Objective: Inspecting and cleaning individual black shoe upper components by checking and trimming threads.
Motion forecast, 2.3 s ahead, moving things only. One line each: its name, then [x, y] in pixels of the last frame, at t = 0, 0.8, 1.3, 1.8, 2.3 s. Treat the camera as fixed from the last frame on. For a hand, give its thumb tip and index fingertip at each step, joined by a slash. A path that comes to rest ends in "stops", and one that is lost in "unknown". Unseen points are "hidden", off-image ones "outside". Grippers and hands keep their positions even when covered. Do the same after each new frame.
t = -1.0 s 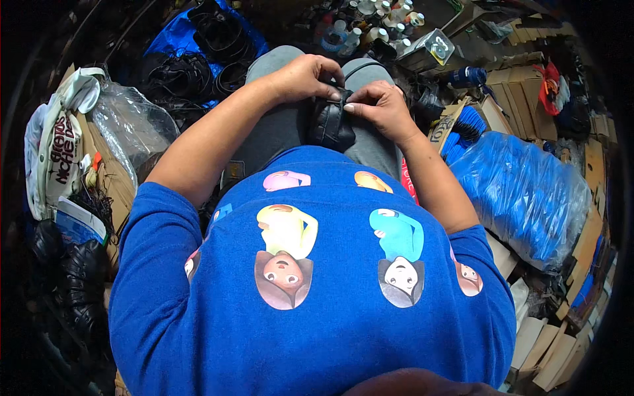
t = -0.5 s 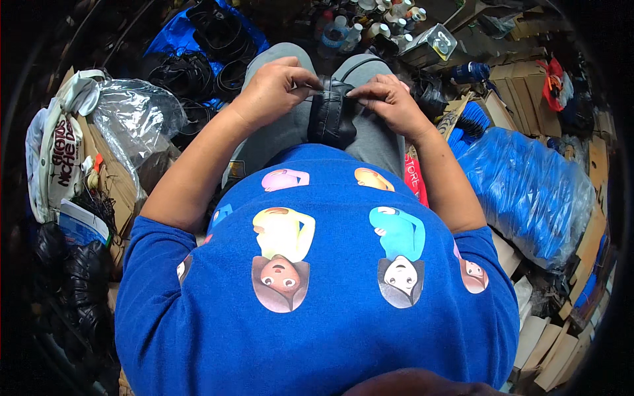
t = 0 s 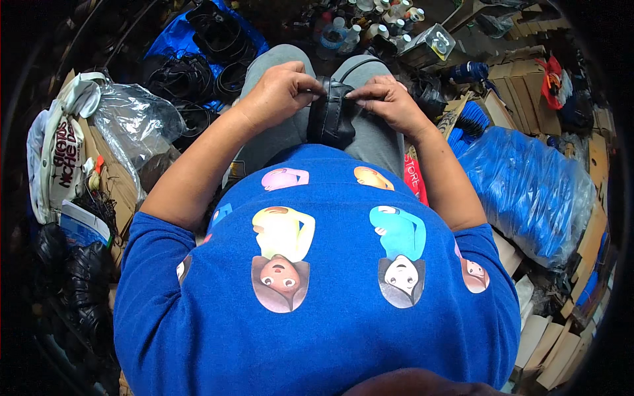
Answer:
left hand: [310, 98]/[321, 92] [316, 99]/[332, 93] [293, 93]/[312, 87] [299, 92]/[319, 89] [301, 92]/[320, 90]

